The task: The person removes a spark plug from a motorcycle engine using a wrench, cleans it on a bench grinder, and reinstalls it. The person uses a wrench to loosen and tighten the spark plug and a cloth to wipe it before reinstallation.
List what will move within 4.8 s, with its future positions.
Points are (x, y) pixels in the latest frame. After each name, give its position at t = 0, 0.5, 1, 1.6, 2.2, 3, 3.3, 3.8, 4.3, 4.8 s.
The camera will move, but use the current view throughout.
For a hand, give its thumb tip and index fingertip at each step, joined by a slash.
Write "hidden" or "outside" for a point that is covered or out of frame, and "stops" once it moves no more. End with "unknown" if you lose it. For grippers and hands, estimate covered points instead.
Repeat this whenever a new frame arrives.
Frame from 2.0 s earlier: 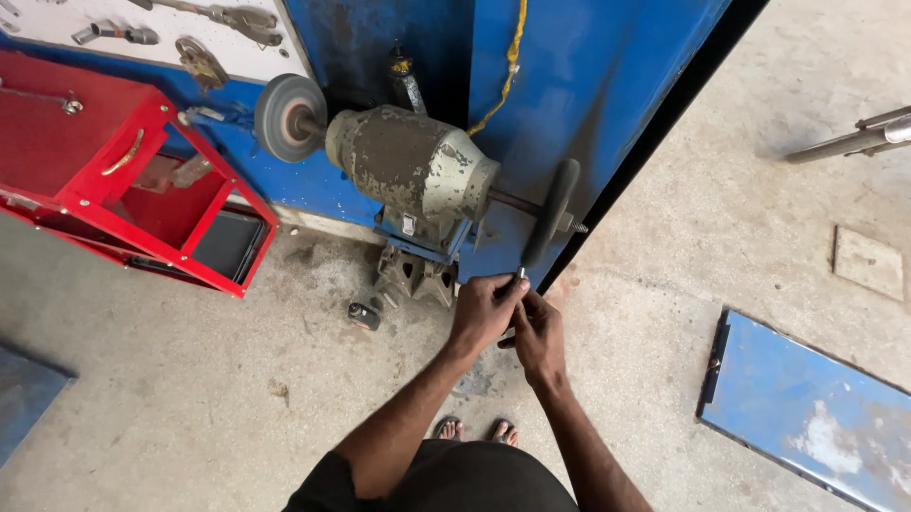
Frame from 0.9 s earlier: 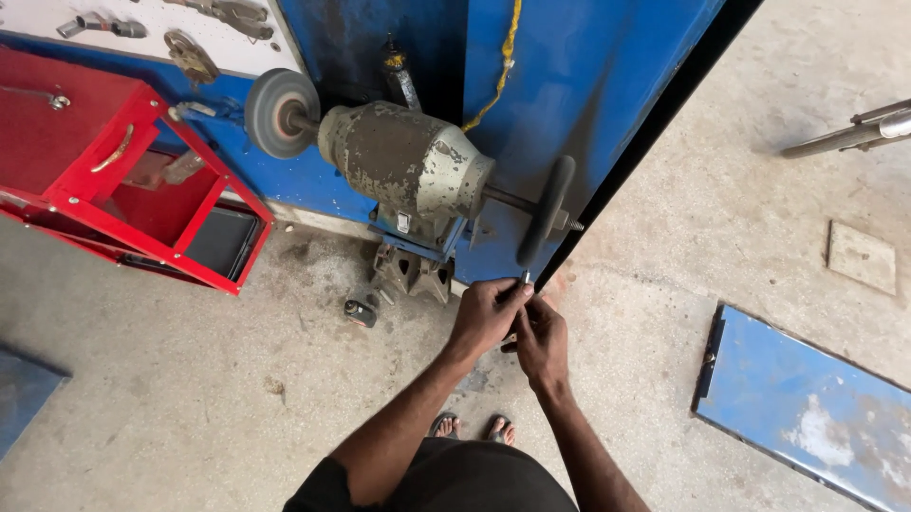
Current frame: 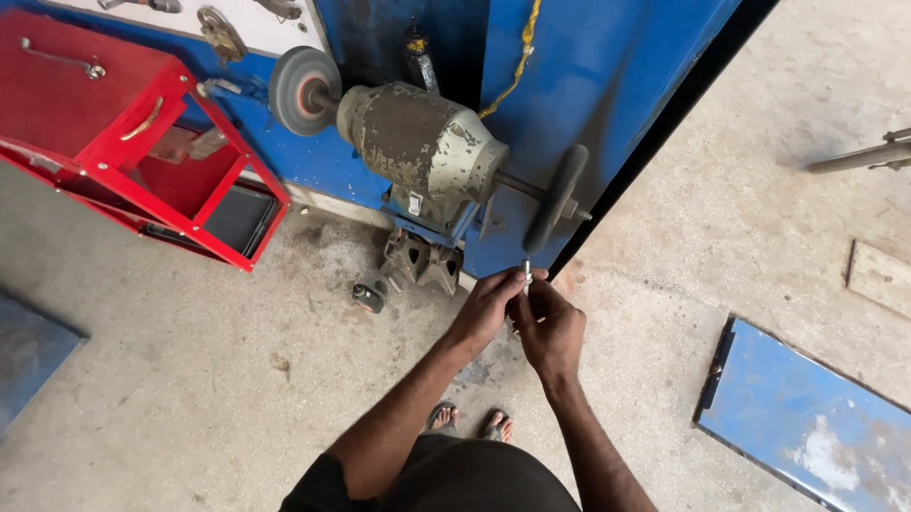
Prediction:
white and silver spark plug: (527, 277) (528, 265) (529, 258) (478, 256) (287, 216) outside outside outside outside outside
left hand: (526, 268)/(541, 283) (526, 266)/(529, 269) (530, 262)/(526, 258) (481, 258)/(477, 254) (280, 218)/(286, 210) outside outside outside outside outside
right hand: (511, 282)/(515, 306) (522, 282)/(527, 282) (533, 270)/(535, 271) (484, 262)/(479, 286) (427, 195)/(413, 218) outside outside outside outside outside

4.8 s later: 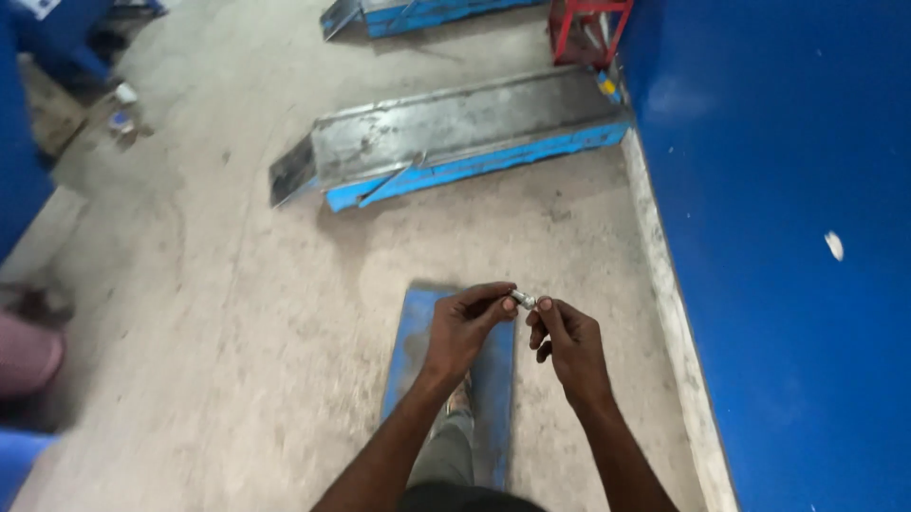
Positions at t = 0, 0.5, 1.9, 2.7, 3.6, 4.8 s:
white and silver spark plug: (527, 302) (527, 51) outside outside outside outside
left hand: (519, 297)/(514, 282) (520, 42)/(522, 43) outside outside outside outside
right hand: (546, 294)/(529, 319) (539, 48)/(537, 76) outside outside outside outside

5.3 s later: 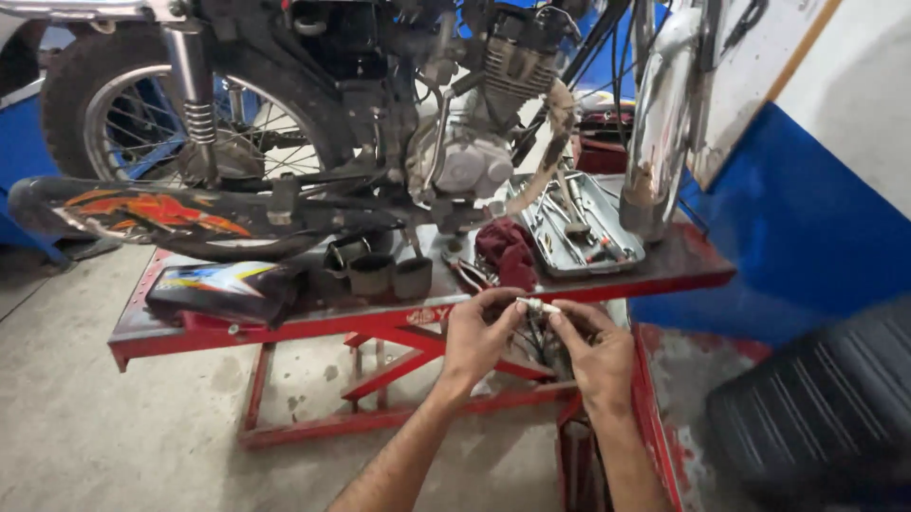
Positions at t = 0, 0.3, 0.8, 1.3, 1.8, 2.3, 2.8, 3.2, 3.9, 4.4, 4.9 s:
white and silver spark plug: (535, 306) (549, 168) (518, 67) (515, 65) (512, 71) (513, 68) (514, 70) stops
left hand: (522, 305)/(524, 295) (516, 197)/(512, 187) (499, 123)/(502, 115) (517, 101)/(523, 89) (519, 105)/(519, 91) (519, 106)/(519, 91) (519, 110)/(520, 94) (520, 113)/(519, 98) stops
right hand: (551, 316)/(552, 303) (558, 172)/(562, 166) (525, 63)/(527, 58) (522, 60)/(519, 59) (516, 61)/(526, 67) stops

